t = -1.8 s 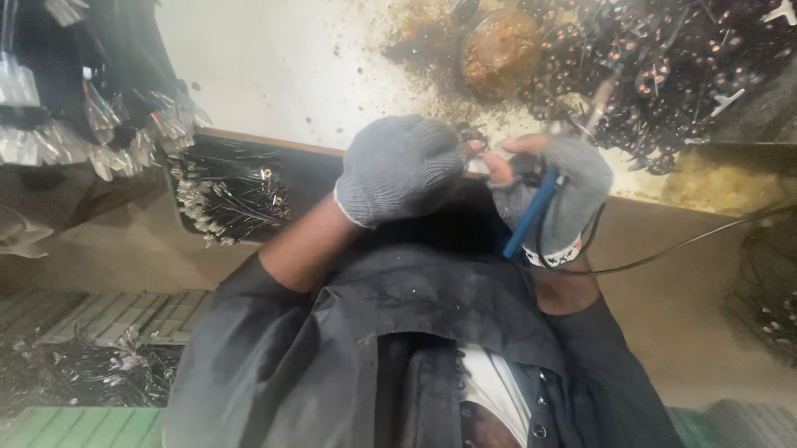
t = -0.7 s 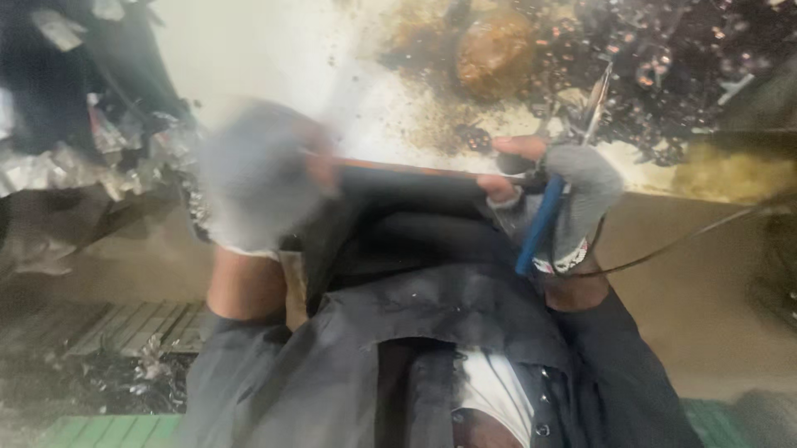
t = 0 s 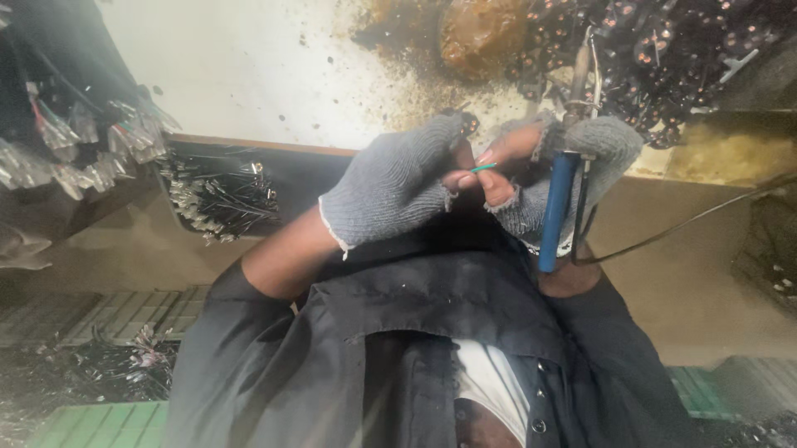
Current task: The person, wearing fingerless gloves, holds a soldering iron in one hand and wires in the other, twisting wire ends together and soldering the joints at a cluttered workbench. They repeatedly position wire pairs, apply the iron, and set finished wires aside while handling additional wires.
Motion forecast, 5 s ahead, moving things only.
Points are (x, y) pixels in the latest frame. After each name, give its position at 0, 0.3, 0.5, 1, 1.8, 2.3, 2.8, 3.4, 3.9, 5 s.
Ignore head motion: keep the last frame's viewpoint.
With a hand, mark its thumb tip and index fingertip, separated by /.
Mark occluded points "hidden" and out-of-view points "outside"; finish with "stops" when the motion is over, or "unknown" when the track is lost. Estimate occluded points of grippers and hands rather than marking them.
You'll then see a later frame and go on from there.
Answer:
blue-handled soldering iron: (567, 162) (561, 173) (541, 213) (562, 189) (565, 160) (566, 151) (532, 161) (554, 169) (518, 199) (521, 198)
black cable with red and green wires: (468, 171) (478, 174) (466, 169) (447, 174) (440, 166) (406, 84) (418, 72) (444, 133) (451, 136) (455, 136)
left hand: (461, 182)/(468, 124) (462, 183)/(450, 169) (465, 178)/(449, 154) (457, 185)/(452, 167) (456, 172)/(444, 160) (433, 100)/(417, 87) (441, 73)/(418, 67) (446, 144)/(442, 126) (447, 151)/(441, 125) (444, 139)/(439, 123)
right hand: (482, 176)/(497, 164) (466, 185)/(490, 171) (473, 185)/(484, 176) (471, 180)/(483, 171) (477, 171)/(493, 162) (491, 132)/(521, 124) (472, 132)/(493, 122) (501, 181)/(504, 148) (490, 199)/(500, 176) (494, 197)/(505, 176)

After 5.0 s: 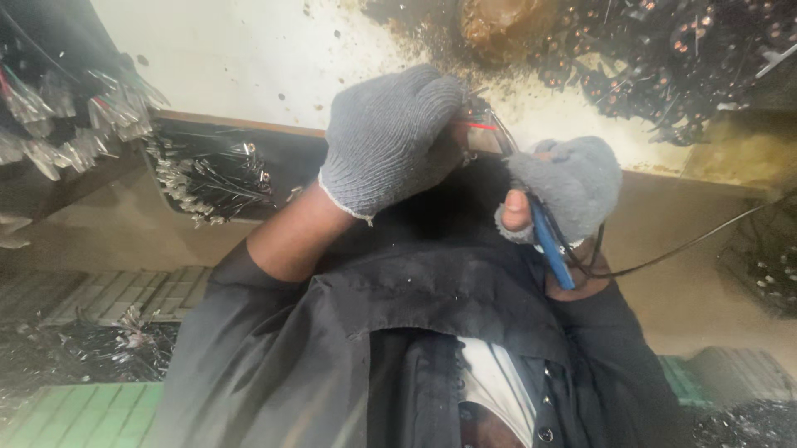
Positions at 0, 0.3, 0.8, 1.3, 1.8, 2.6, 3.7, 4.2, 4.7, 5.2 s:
blue-handled soldering iron: (530, 193) (522, 195) (514, 198) (576, 151) (569, 152) (570, 173) (565, 176) (577, 166) (596, 170) (603, 139)
black cable with red and green wires: (466, 124) (470, 123) (465, 123) (463, 119) (473, 137) (491, 156) (475, 162) (479, 158) (444, 151) outside
small round black contact plate: (476, 111) (476, 111) (476, 111) (476, 111) (484, 112) (501, 128) (493, 115) (483, 115) (475, 40) outside
left hand: (453, 127)/(450, 110) (453, 128)/(450, 109) (456, 130)/(447, 112) (459, 118)/(453, 103) (470, 147)/(462, 122) (468, 165)/(472, 143) (475, 173)/(471, 146) (478, 163)/(466, 152) (468, 141)/(444, 152) (448, 13)/outside
right hand: (503, 191)/(514, 169) (499, 189)/(506, 172) (494, 186)/(498, 171) (529, 165)/(559, 113) (485, 155)/(502, 146) (495, 156)/(496, 155) (477, 168)/(492, 167) (489, 176)/(499, 166) (506, 151)/(516, 153) (512, 125)/(527, 122)

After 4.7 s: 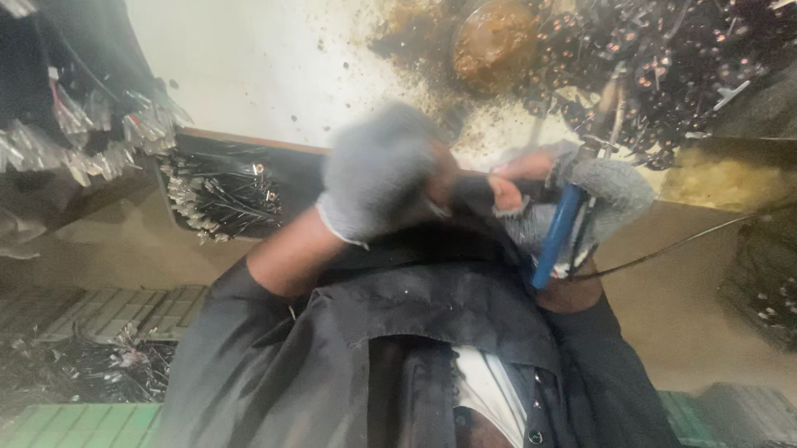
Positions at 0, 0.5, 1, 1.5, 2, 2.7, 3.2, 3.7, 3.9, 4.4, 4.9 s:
blue-handled soldering iron: (575, 189) (579, 161) (568, 169) (572, 198) (508, 183) (511, 177) (520, 199) (502, 213) (497, 218) stops
black cable with red and green wires: (436, 168) (424, 31) (423, 32) (459, 186) (455, 170) (446, 154) (450, 151) (454, 150) (453, 153) stops
small round black contact plate: (465, 74) outside outside (519, 168) (490, 157) (458, 143) stops
left hand: (458, 160)/(435, 169) (441, 52)/(425, 35) (436, 44)/(427, 41) (474, 203)/(451, 191) (449, 185)/(434, 178) (451, 162)/(439, 159) (446, 150)/(443, 148) (445, 157)/(443, 141) (445, 160)/(441, 144) (446, 164)/(445, 136) (446, 161)/(439, 146)
right hand: (494, 171)/(503, 173) (498, 148)/(512, 145) (496, 151)/(504, 148) (492, 182)/(501, 152) (469, 157)/(468, 155) (452, 163)/(476, 142) (467, 214)/(490, 170) (480, 212)/(488, 194) (472, 222)/(482, 203) (477, 220)/(484, 199) (482, 219)/(485, 198)

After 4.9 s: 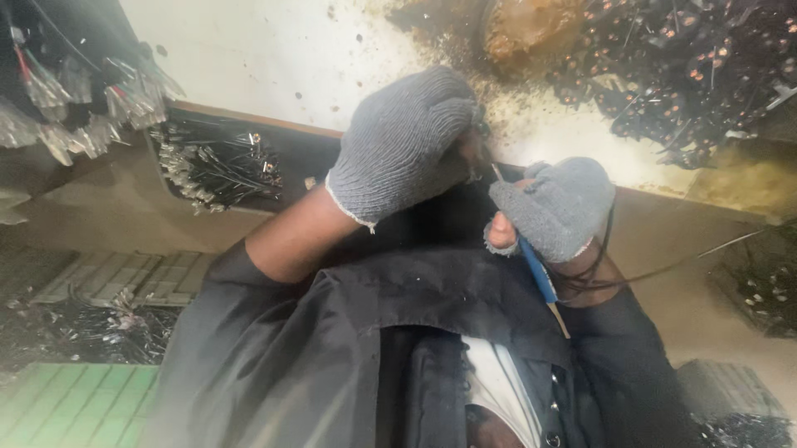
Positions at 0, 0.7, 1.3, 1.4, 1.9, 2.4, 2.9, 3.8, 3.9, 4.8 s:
blue-handled soldering iron: (514, 217) (521, 224) (527, 232) (527, 231) (525, 232) (532, 221) (526, 215) (559, 156) (546, 154) (533, 172)
black cable with red and green wires: (474, 144) (471, 146) (471, 149) (471, 148) (471, 144) (474, 143) (477, 127) (475, 149) (472, 148) hidden
left hand: (466, 147)/(461, 131) (467, 139)/(466, 127) (466, 139)/(463, 130) (464, 138)/(464, 128) (463, 136)/(464, 128) (475, 134)/(462, 131) (471, 125)/(462, 120) (468, 131)/(464, 123) (464, 137)/(468, 124) (568, 416)/(599, 404)
right hand: (500, 211)/(505, 189) (499, 215)/(506, 197) (503, 216)/(511, 199) (504, 215)/(511, 199) (501, 216)/(509, 200) (507, 216)/(510, 203) (499, 215)/(510, 190) (508, 146)/(510, 132) (497, 143)/(500, 125) (492, 160)/(487, 143)

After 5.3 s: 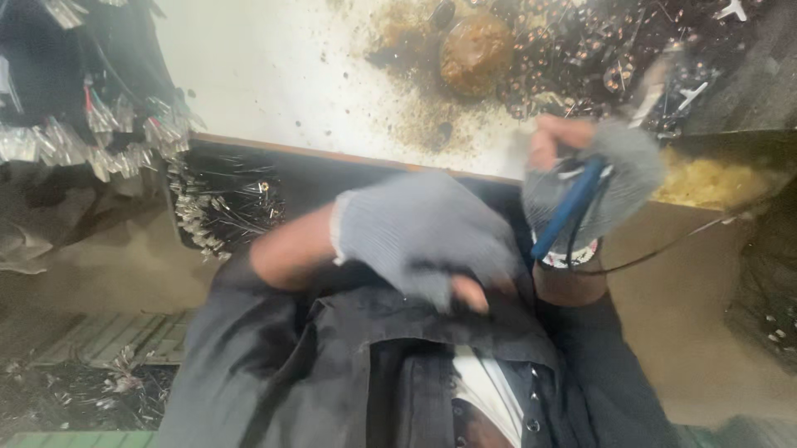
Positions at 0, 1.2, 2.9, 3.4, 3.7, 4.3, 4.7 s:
blue-handled soldering iron: (596, 167) (533, 192) (503, 159) (602, 209) (543, 190) (567, 193) (562, 200)
black cable with red and green wires: hidden hidden hidden (510, 191) (489, 181) (460, 177) (435, 176)
small round black contact plate: hidden (452, 165) (447, 131) (449, 139) stops
left hand: (469, 305)/(482, 283) (452, 175)/(439, 164) unknown
right hand: (541, 125)/(570, 118) (481, 171)/(475, 162) (449, 145)/(480, 130) (530, 183)/(531, 174) (476, 183)/(473, 182) (484, 179)/(491, 177) (502, 176)/(491, 195)

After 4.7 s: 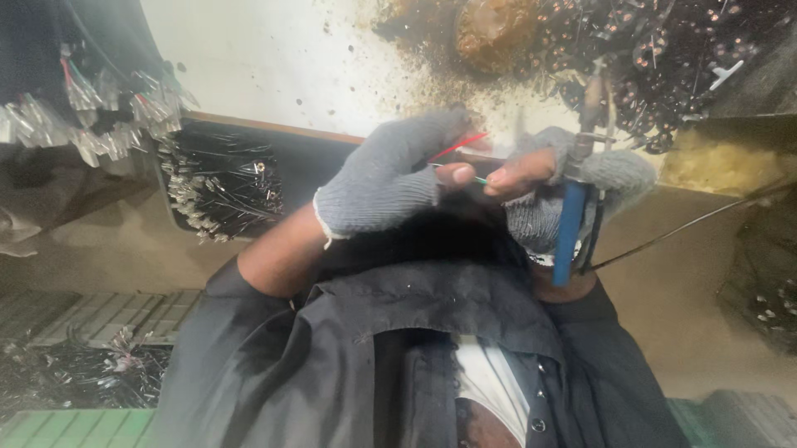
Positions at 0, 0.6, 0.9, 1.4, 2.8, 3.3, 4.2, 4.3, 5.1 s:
blue-handled soldering iron: (578, 184) (569, 156) (570, 156) (562, 183) (537, 152) (519, 195) (496, 202) stops
black cable with red and green wires: (446, 158) (459, 144) (461, 146) (452, 159) (454, 132) (461, 130) stops
left hand: (462, 174)/(471, 130) (461, 142)/(454, 136) (465, 148)/(456, 134) (463, 167)/(452, 156) (448, 135)/(441, 125) (446, 132)/(440, 130) (447, 131)/(440, 124) (448, 133)/(443, 125) (452, 140)/(442, 127)
right hand: (516, 159)/(503, 178) (485, 157)/(499, 147) (489, 154)/(501, 148) (481, 157)/(492, 154) (468, 171)/(495, 134) (498, 203)/(509, 179) (485, 185)/(488, 205) stops

